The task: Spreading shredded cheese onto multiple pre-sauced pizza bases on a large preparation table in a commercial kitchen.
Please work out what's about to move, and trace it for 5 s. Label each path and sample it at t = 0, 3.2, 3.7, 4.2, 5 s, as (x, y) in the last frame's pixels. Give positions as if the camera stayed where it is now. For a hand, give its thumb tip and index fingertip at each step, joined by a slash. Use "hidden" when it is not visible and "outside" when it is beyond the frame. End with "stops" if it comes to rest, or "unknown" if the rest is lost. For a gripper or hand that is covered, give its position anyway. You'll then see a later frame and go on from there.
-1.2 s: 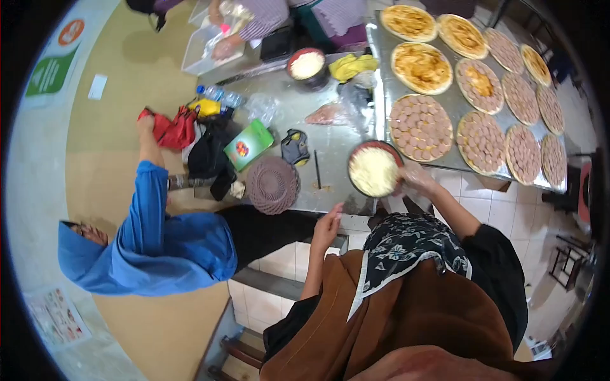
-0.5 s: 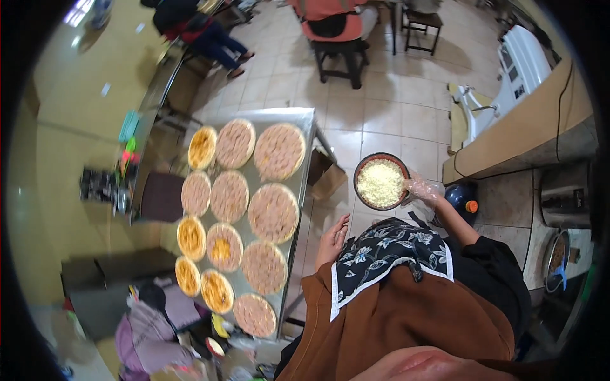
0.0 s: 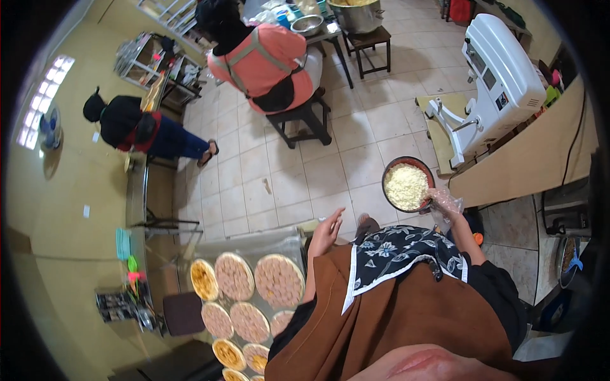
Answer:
red and black bowl of shredded cheese: (408, 185) outside outside outside outside
right hand: (426, 197)/(422, 199) outside outside outside outside

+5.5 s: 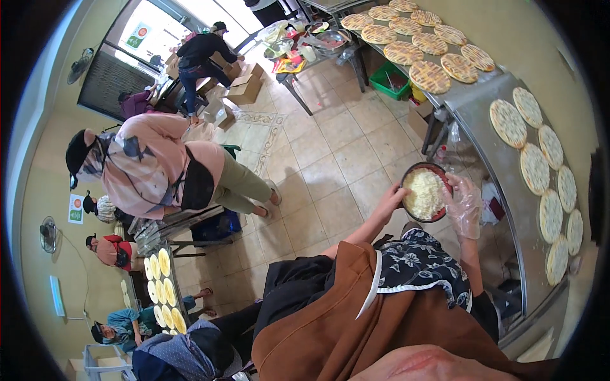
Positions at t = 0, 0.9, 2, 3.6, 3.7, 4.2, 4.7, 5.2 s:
red and black bowl of shredded cheese: (425, 192) (403, 46) (358, 36) (388, 34) (388, 34) (381, 38) (382, 40) (391, 38)
left hand: (408, 191)/(411, 184) (390, 45)/(393, 47) (345, 35)/(349, 37) (378, 31)/(383, 33) (378, 31)/(383, 34) (370, 36)/(374, 38) (371, 37)/(375, 40) (381, 35)/(385, 38)
right hand: (444, 191)/(452, 175) (424, 32)/(424, 33) (411, 46)/(411, 46) (387, 27)/(388, 24) (388, 28)/(389, 25) (422, 48)/(421, 48) (415, 50)/(414, 50) (416, 33)/(418, 33)

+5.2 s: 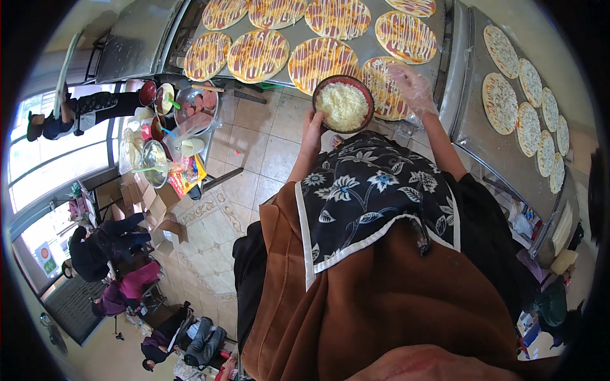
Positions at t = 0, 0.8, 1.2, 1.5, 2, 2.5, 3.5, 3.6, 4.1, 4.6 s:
red and black bowl of shredded cheese: (343, 105) (330, 104) (330, 108) (334, 106) (338, 105) (351, 106) (343, 107) (344, 106) (342, 105) (301, 108)
left hand: (323, 114)/(325, 105) (314, 116)/(317, 108) (312, 120)/(314, 110) (315, 119)/(316, 109) (318, 118)/(318, 107) (334, 117)/(334, 105) (326, 117)/(325, 105) (326, 117)/(325, 106) (325, 116)/(325, 106) (290, 126)/(290, 115)
right hand: (393, 79)/(391, 69) (399, 75)/(399, 75) (412, 81)/(414, 81) (402, 63)/(399, 59) (394, 79)/(388, 72) (348, 112)/(344, 98) (400, 105)/(398, 98) (398, 106)/(395, 100) (347, 105)/(341, 92) (325, 53)/(323, 52)

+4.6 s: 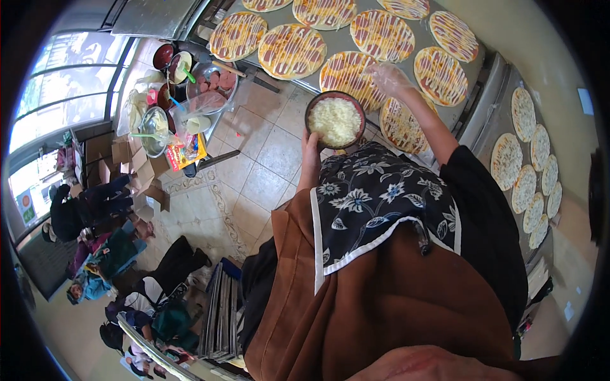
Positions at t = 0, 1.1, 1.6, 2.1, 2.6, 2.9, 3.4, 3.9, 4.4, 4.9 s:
red and black bowl of shredded cheese: (335, 120) (284, 76) (293, 81) (276, 94) (283, 91) (300, 86) (282, 86) (287, 86) (310, 82) (296, 87)
left hand: (320, 135)/(321, 123) (264, 84)/(269, 74) (271, 89)/(276, 80) (256, 107)/(258, 98) (265, 99)/(268, 89) (281, 91)/(285, 80) (265, 95)/(269, 88) (269, 94)/(275, 88) (291, 88)/(295, 79) (278, 95)/(283, 86)
right hand: (372, 76)/(369, 73) (287, 73)/(288, 65) (353, 57)/(353, 58) (341, 55)/(337, 52) (324, 67)/(320, 63) (297, 95)/(297, 86) (342, 59)/(339, 56) (342, 87)/(337, 78) (302, 86)/(300, 75) (365, 63)/(365, 61)

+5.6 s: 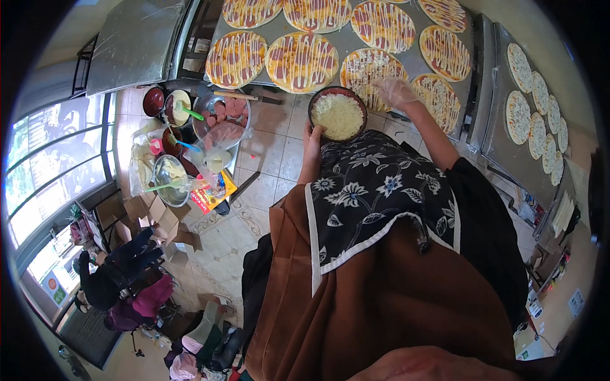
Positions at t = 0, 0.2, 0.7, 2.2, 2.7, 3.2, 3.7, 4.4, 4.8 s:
red and black bowl of shredded cheese: (337, 114) (343, 111) (354, 107) (346, 110) (325, 109) (241, 116) (217, 114) (226, 105) (236, 97)
left hand: (322, 128)/(321, 114) (327, 124)/(325, 110) (337, 116)/(338, 105) (329, 121)/(328, 108) (309, 127)/(307, 111) (229, 134)/(226, 119) (203, 133)/(204, 119) (214, 122)/(214, 108) (223, 111)/(224, 97)
right hand: (382, 90)/(376, 84) (380, 88)/(374, 78) (354, 104)/(353, 96) (362, 86)/(355, 83) (317, 108)/(311, 94) (288, 41)/(285, 37) (259, 50)/(256, 50) (255, 71)/(250, 67) (232, 95)/(231, 87)

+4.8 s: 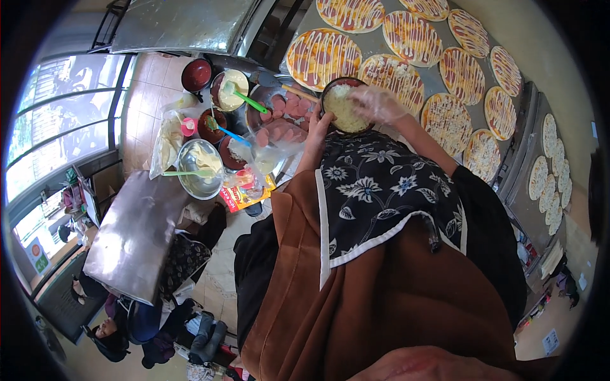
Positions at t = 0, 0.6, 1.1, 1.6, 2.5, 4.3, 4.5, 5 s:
red and black bowl of shredded cheese: (349, 106) (335, 112) (322, 123) (328, 123) (332, 120) (324, 127) stops
left hand: (332, 115)/(330, 99) (318, 123)/(315, 108) (307, 134)/(303, 120) (307, 136)/(304, 117) (314, 134)/(315, 120) (305, 141)/(305, 130) stops
right hand: (358, 106)/(354, 95) (383, 71)/(380, 68) (384, 98)/(381, 89) (337, 135)/(331, 121) (400, 95)/(397, 91) (401, 99)/(396, 94) (400, 100)/(395, 94) (406, 101)/(400, 95)

